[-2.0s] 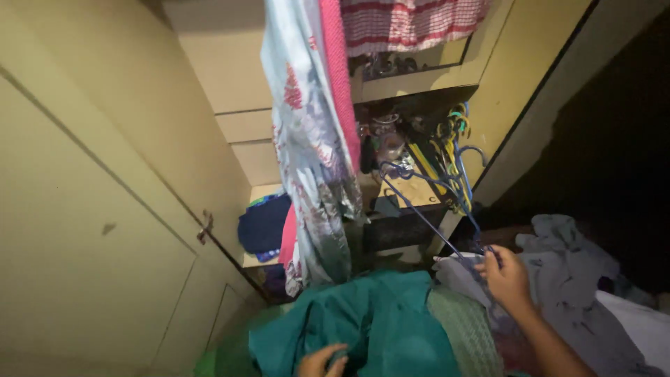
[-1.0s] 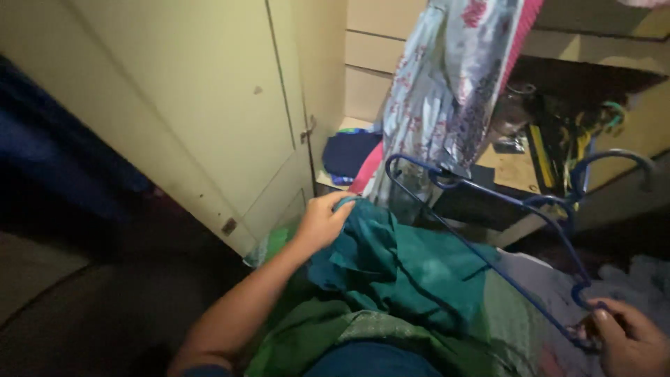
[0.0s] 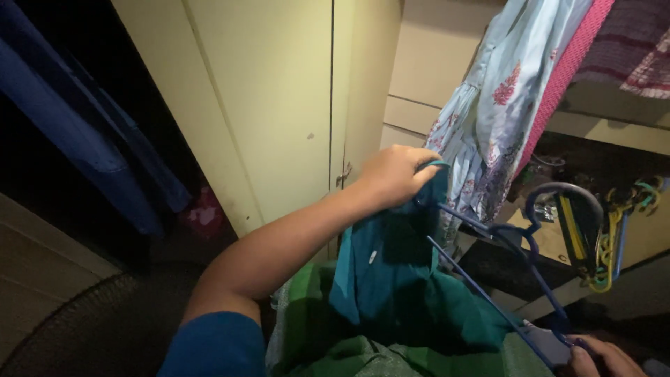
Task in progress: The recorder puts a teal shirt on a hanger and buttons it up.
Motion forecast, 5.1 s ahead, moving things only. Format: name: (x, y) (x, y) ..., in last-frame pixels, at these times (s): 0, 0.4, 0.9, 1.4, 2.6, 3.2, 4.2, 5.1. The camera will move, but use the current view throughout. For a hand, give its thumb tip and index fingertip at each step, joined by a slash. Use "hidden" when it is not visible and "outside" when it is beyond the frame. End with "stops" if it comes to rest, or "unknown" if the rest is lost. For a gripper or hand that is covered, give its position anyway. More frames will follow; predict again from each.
teal shirt: (398, 272) (406, 257) (413, 251) (413, 254) (403, 249) (394, 254) (413, 259) (415, 262)
dark blue plastic hanger: (500, 251) (491, 235) (492, 212) (489, 207) (465, 186) (458, 189) (461, 198) (453, 201)
left hand: (438, 171)/(438, 161) (463, 168)/(464, 157) (492, 173)/(503, 162) (479, 197)/(477, 180) (458, 178)/(445, 171) (451, 183)/(439, 176) (451, 190)/(439, 187) (437, 197)/(430, 190)
right hand: (572, 346)/(564, 338) (555, 331)/(557, 317) (549, 303)/(547, 295) (546, 295)/(539, 290) (446, 268)/(444, 264) (441, 269)/(436, 259) (504, 252)/(504, 248) (524, 245)/(522, 250)

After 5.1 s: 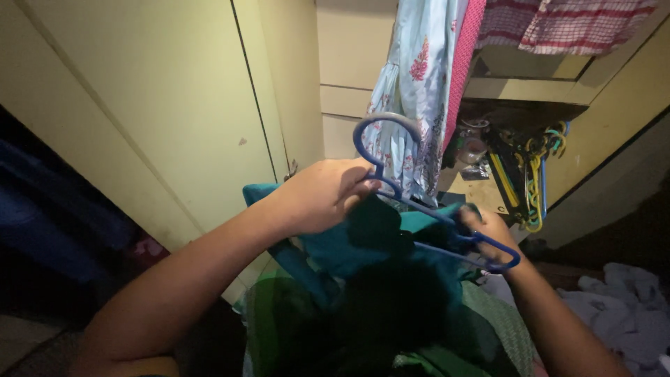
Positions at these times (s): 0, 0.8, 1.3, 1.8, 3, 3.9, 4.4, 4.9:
teal shirt: (366, 257) (372, 263) (393, 254) (394, 249) (424, 173) (413, 162) stops
dark blue plastic hanger: (385, 194) (384, 201) (392, 189) (400, 178) (512, 31) outside outside outside
left hand: (369, 194)/(362, 187) (359, 201)/(368, 191) (376, 191)/(375, 186) (391, 184)/(380, 180) (501, 30)/(474, 28) outside outside outside
right hand: (463, 216)/(462, 221) (479, 207)/(475, 218) (514, 179)/(513, 191) (534, 183)/(545, 189) (601, 23)/(583, 25) (533, 79)/(534, 52) (556, 41)/(576, 7) (559, 76)/(568, 39)

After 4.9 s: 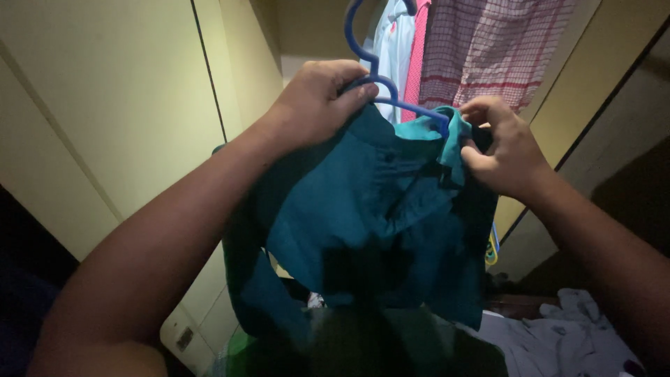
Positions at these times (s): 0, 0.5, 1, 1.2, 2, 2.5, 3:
teal shirt: (361, 215) (377, 229) (382, 230) (387, 228) (379, 216) stops
dark blue plastic hanger: (382, 94) (406, 112) (416, 100) (423, 92) (430, 79) (449, 66) (447, 55)
left hand: (370, 91)/(369, 94) (395, 112)/(393, 107) (344, 132)/(341, 140) (319, 140)/(323, 143) (258, 111)/(277, 115) (246, 100)/(258, 104) (239, 112)/(257, 119)
right hand: (463, 146)/(463, 121) (433, 140)/(426, 135) (453, 123)/(451, 126) (457, 111)/(460, 116) (467, 110)/(474, 108) (491, 113)/(495, 104) (486, 84)/(495, 76)

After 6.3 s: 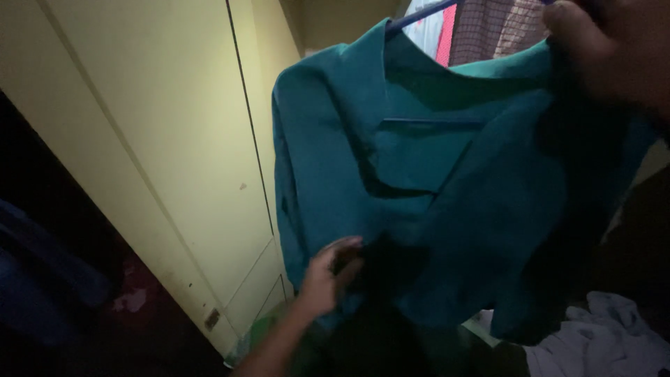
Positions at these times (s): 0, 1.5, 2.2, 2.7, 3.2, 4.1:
teal shirt: (440, 188) (406, 317) (397, 364) (395, 367) (394, 364) (395, 358)
dark blue plastic hanger: (434, 13) (404, 237) (409, 310) (394, 348) stops
left hand: (355, 264)/(359, 246) (383, 341)/(381, 333) outside outside outside outside
right hand: (592, 28)/(586, 40) (438, 247)/(438, 255) (434, 319)/(435, 324) (415, 357)/(417, 359) (404, 352)/(407, 344) outside

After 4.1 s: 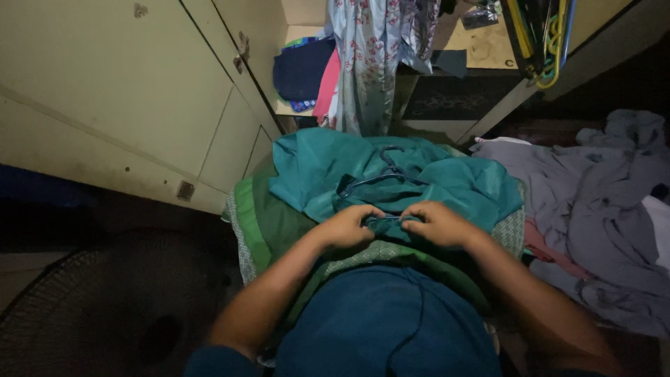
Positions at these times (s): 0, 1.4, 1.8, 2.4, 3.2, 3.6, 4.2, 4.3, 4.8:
left hand: (373, 236)/(383, 220) (378, 223)/(382, 220) (380, 227)/(385, 228) (380, 226)/(385, 227) (380, 227)/(384, 229) (381, 223)/(386, 225) (379, 221)/(384, 223) (379, 221)/(383, 223) (386, 218)/(388, 219)
right hand: (405, 228)/(402, 223) (396, 233)/(390, 225) (393, 229)/(389, 221) (393, 230)/(388, 221) (389, 225)/(390, 220) (391, 225)/(390, 218) (409, 236)/(399, 221) (411, 237)/(401, 223) (402, 231)/(398, 223)

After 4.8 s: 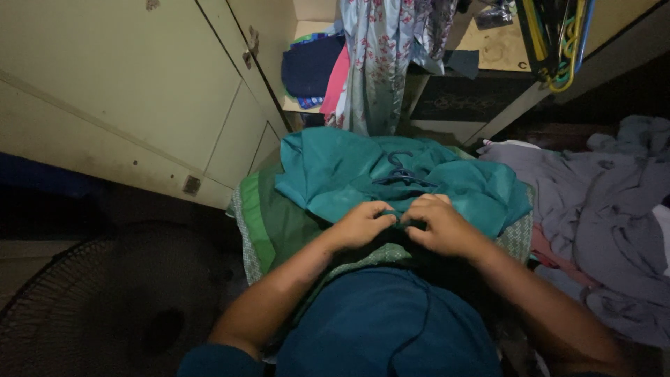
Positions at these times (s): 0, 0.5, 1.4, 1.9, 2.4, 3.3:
right hand: (409, 233)/(405, 225) (408, 233)/(404, 225) (400, 229)/(404, 217) (398, 225)/(397, 216) (398, 227)/(399, 217) (395, 229)/(399, 210)

